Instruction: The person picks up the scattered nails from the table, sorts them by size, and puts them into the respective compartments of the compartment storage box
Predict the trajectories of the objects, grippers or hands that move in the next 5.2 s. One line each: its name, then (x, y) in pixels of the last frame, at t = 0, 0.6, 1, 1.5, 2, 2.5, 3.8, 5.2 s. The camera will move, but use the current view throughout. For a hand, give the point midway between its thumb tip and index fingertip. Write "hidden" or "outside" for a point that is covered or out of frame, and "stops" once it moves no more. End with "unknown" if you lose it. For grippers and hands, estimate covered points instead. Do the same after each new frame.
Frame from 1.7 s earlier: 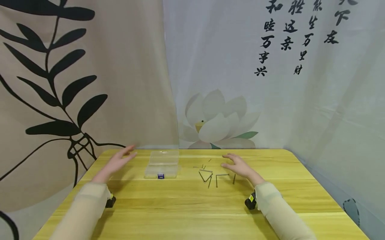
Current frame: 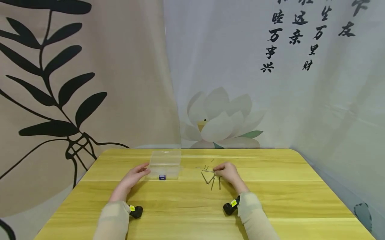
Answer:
long metal nail: (209, 171) (209, 170) (209, 171) (210, 167) (211, 162) (210, 161) (184, 161) (172, 165)
right hand: (210, 171) (211, 171) (211, 171) (212, 167) (212, 161) (211, 160) (186, 161) (175, 166)

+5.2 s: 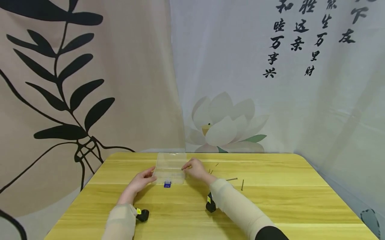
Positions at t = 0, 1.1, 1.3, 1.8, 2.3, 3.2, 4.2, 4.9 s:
long metal nail: (232, 179) (232, 179) (232, 179) (232, 179) (231, 178) (229, 170) (214, 163) (194, 161)
right hand: (180, 169) (225, 164) (231, 168) (232, 175) (232, 176) (231, 168) (216, 161) (196, 159)

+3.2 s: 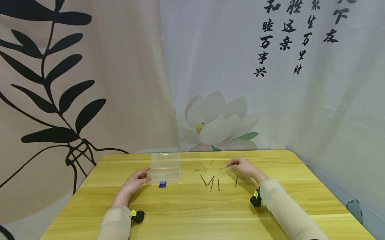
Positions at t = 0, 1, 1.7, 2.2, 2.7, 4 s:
long metal nail: (223, 168) (208, 161) (188, 160) (178, 161) (173, 166) hidden
right hand: (225, 166) (210, 159) (190, 158) (181, 159) (176, 164) (205, 164)

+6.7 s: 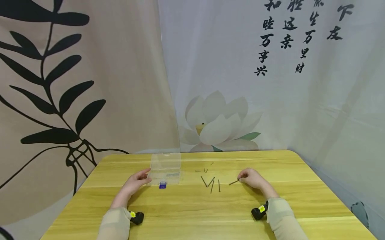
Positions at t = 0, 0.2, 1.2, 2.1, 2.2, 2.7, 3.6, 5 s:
long metal nail: (234, 182) (233, 181) (232, 175) (221, 161) (217, 163) (207, 162) (188, 159) (174, 172)
right hand: (235, 180) (235, 179) (234, 171) (223, 158) (218, 159) (208, 158) (189, 155) (174, 167)

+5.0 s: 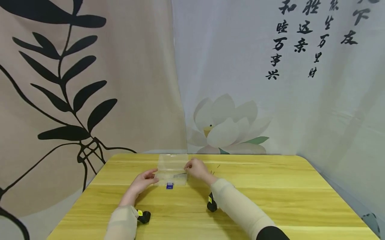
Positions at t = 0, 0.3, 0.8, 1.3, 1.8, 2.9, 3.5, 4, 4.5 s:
long metal nail: (218, 185) (218, 185) (218, 185) (218, 185) (218, 184) (218, 182) (216, 170) (213, 165) (205, 164)
right hand: (181, 169) (190, 167) (211, 169) (218, 176) (217, 179) (217, 177) (216, 166) (213, 161) (205, 160)

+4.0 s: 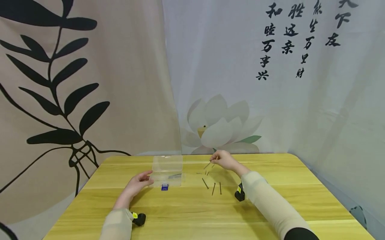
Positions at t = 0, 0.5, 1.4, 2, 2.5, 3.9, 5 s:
long metal nail: (208, 165) (199, 164) (188, 163) (179, 167) (176, 172) hidden hidden
right hand: (207, 161) (199, 160) (188, 160) (182, 165) (178, 169) (205, 173) (211, 182)

